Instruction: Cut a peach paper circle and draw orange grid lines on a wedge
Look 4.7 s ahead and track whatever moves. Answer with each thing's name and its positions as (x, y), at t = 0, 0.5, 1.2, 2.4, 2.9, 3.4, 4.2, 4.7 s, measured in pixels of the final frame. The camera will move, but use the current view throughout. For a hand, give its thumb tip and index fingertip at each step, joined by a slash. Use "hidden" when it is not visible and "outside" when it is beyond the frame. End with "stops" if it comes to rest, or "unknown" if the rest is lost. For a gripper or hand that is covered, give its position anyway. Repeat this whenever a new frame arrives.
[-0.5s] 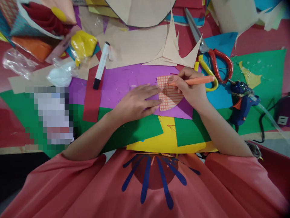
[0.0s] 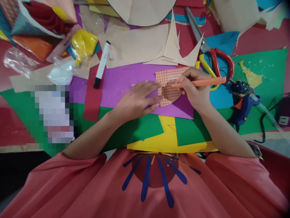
orange marker pen: (199, 83) (191, 83) (192, 85) (192, 86) (190, 88) (200, 81) (193, 81) (192, 82)
peach paper wedge with orange grid lines: (170, 85) (169, 85) (169, 83) (169, 82) (169, 83) (169, 87) (169, 96) (169, 96)
right hand: (174, 75)/(181, 86) (171, 79)/(177, 86) (170, 81)/(178, 88) (170, 88)/(179, 94) (170, 93)/(179, 97) (177, 73)/(179, 83) (172, 75)/(174, 82) (171, 75)/(174, 83)

